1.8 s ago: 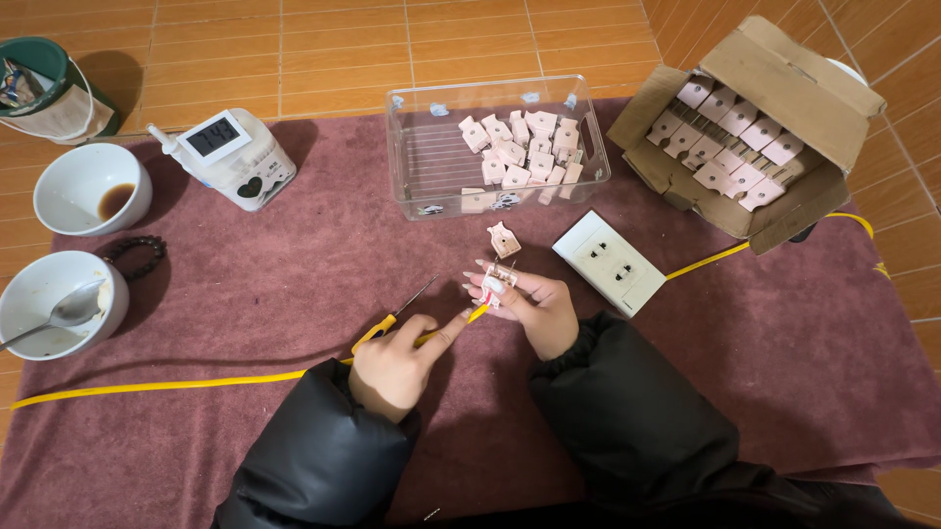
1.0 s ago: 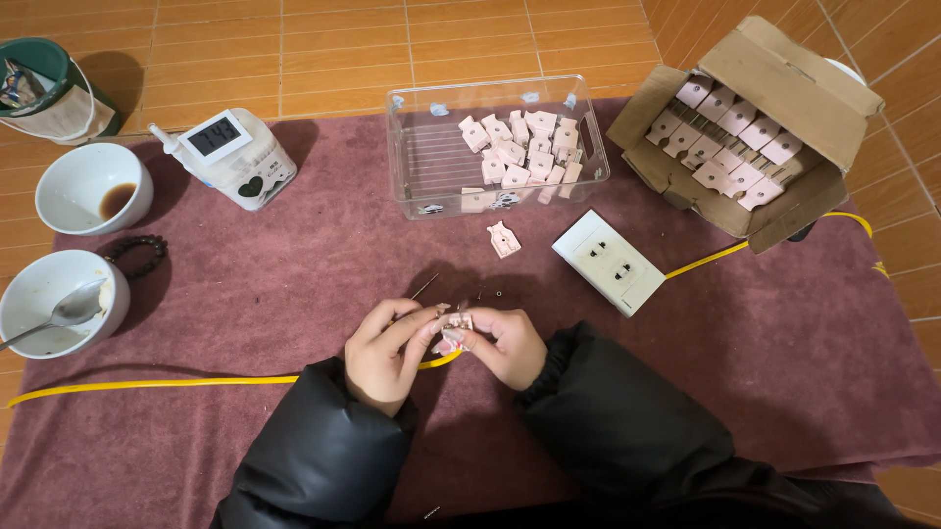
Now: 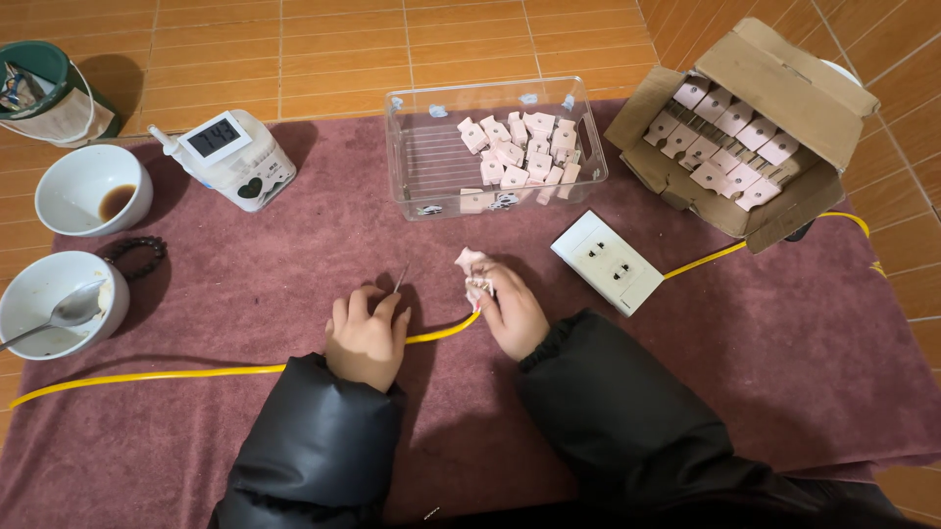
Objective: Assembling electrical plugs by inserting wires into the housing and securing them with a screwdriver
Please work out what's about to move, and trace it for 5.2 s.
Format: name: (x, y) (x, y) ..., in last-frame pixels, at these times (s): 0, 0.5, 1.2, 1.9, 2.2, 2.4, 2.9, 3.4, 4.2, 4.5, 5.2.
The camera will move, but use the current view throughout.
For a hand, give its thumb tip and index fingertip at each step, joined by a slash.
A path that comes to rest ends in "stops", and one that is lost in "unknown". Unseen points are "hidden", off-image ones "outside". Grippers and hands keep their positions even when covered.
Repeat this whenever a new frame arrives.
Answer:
pink plug body with prongs: (478, 289) (460, 313) (462, 317) (470, 310) (469, 317) (463, 322) (463, 318) (461, 318) (413, 454) (414, 445) (476, 296)
pink plug cover: (470, 262) (442, 313) (430, 311) (418, 298) (450, 322) (459, 326) (460, 322) (461, 318) (413, 454) (414, 445) (476, 296)
yellow-handled screwdriver: (396, 291) (374, 313) (374, 313) (374, 313) (374, 313) (374, 313) (374, 313) (379, 310) (416, 314) (435, 320) (396, 314)
yellow electrical cable: (243, 370) (242, 378) (243, 376) (243, 374) (243, 376) (242, 377) (241, 379) (241, 372) (230, 355) (231, 356) (245, 368)
small metal screw: hidden hidden hidden hidden hidden hidden hidden hidden (477, 299) (478, 297) (468, 281)
left hand: (410, 315)/(399, 298) (432, 331)/(432, 306) (426, 343)/(435, 302) (433, 319)/(411, 267) (455, 346)/(448, 317) (458, 350)/(460, 328) (460, 346)/(466, 322) (387, 329)/(374, 280) (424, 324)/(414, 305) (440, 335)/(434, 311) (405, 324)/(401, 309)
right hand: (472, 293)/(472, 288) (453, 316)/(448, 313) (456, 313)/(441, 302) (458, 309)/(443, 304) (463, 312)/(453, 299) (458, 324)/(447, 306) (451, 339)/(445, 313) (449, 332)/(448, 315) (429, 452)/(419, 431) (428, 447)/(421, 421) (466, 310)/(467, 300)

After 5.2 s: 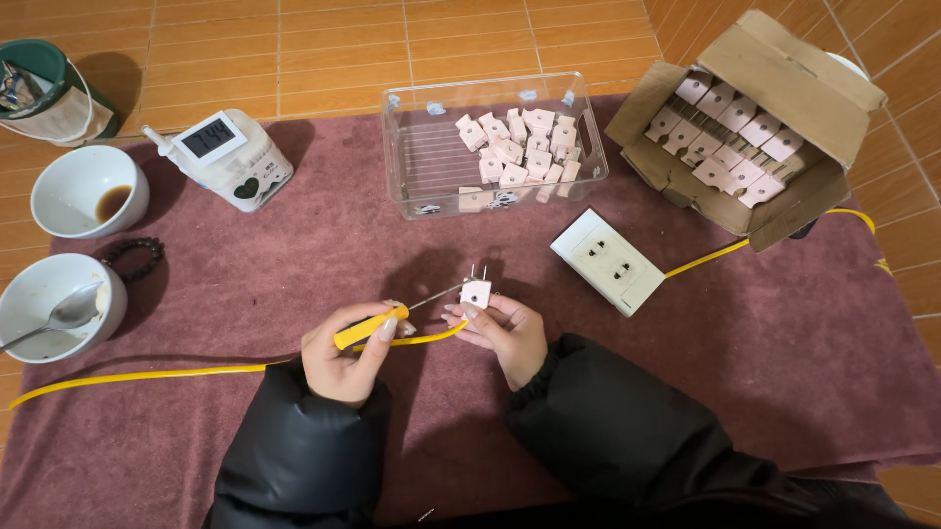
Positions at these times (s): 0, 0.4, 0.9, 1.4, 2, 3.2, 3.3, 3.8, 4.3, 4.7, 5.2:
pink plug body with prongs: (475, 295) (478, 296) (477, 296) (475, 304) (436, 365) (486, 286) (481, 289) (488, 288) (495, 273) (490, 279) (488, 280)
pink plug cover: (475, 295) (478, 296) (477, 296) (475, 304) (436, 365) (486, 286) (481, 289) (488, 288) (495, 273) (490, 279) (482, 282)
yellow-handled screwdriver: (394, 314) (402, 324) (406, 323) (401, 317) (427, 309) (396, 302) (399, 304) (391, 305) (393, 295) (414, 330) (421, 325)
small metal screw: (466, 281) (475, 296) (474, 301) hidden hidden hidden hidden hidden hidden hidden hidden
left hand: (403, 324)/(399, 310) (407, 328)/(404, 317) (409, 327)/(408, 316) (395, 314)/(397, 308) (431, 323)/(429, 302) (387, 300)/(391, 294) (390, 301)/(395, 296) (380, 301)/(387, 299) (391, 308)/(391, 293) (414, 332)/(417, 324) (426, 336)/(431, 327)
right hand: (465, 310)/(466, 300) (467, 307)/(469, 301) (468, 308)/(469, 304) (468, 308)/(468, 305) (435, 384)/(440, 361) (482, 295)/(475, 278) (479, 298)/(470, 285) (482, 296)/(477, 288) (484, 286)/(488, 274) (482, 293)/(487, 284) (476, 300)/(490, 286)

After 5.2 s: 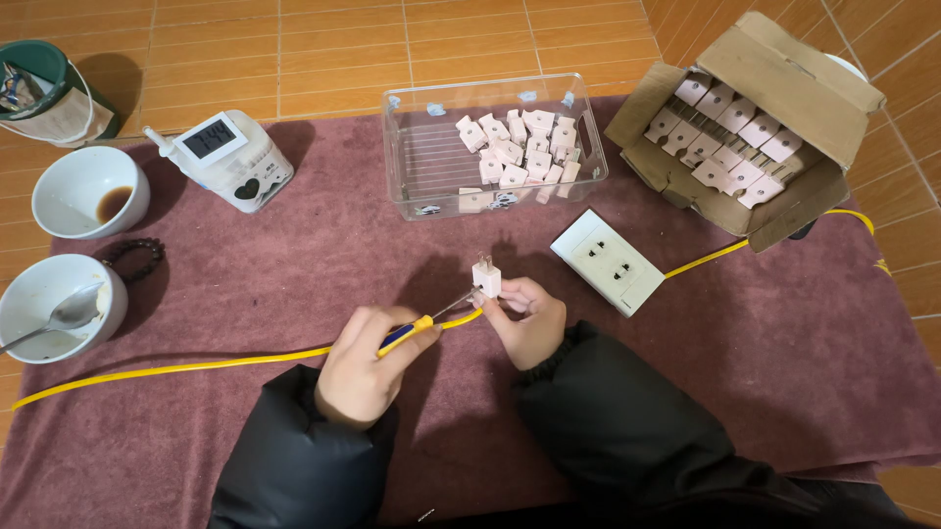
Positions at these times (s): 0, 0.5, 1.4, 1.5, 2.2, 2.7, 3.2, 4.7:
left hand: (426, 334)/(431, 326) (411, 320)/(412, 300) (410, 321)/(419, 310) (416, 325)/(428, 313) (415, 323)/(427, 314) (410, 323)/(414, 315) (418, 324)/(428, 310) (410, 324)/(429, 315)

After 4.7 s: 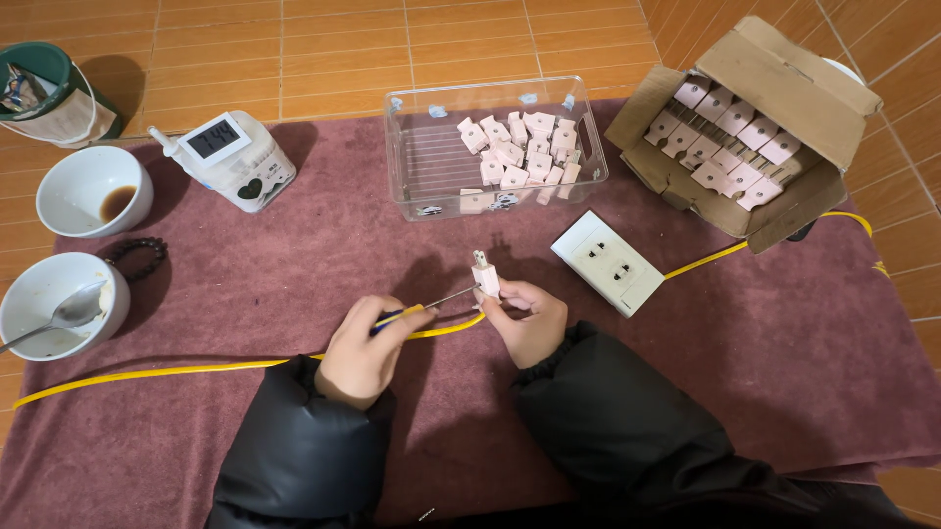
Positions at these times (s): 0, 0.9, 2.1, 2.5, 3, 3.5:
pink plug body with prongs: (488, 279) (487, 283) (489, 287) (494, 306) (450, 332) (454, 325)
pink plug cover: (482, 281) (483, 285) (487, 287) (492, 306) (450, 332) (454, 325)
yellow-handled screwdriver: (418, 310) (412, 313) (383, 289) stops
yellow electrical cable: (253, 364) (251, 365) (249, 369) (256, 385) (235, 401) (237, 397)
white power socket: (607, 263) (607, 263) (607, 263) (607, 263) (607, 263) (498, 306)
left hand: (412, 323)/(430, 315) (402, 312)/(416, 292) (428, 339)/(435, 317) (477, 349)/(468, 300) (461, 351)/(451, 321) (458, 339)/(454, 310)
right hand: (479, 297)/(492, 277) (479, 301)/(492, 281) (493, 290)/(491, 274) (499, 296)/(480, 282) (542, 286)/(613, 223) (505, 342)/(495, 272)

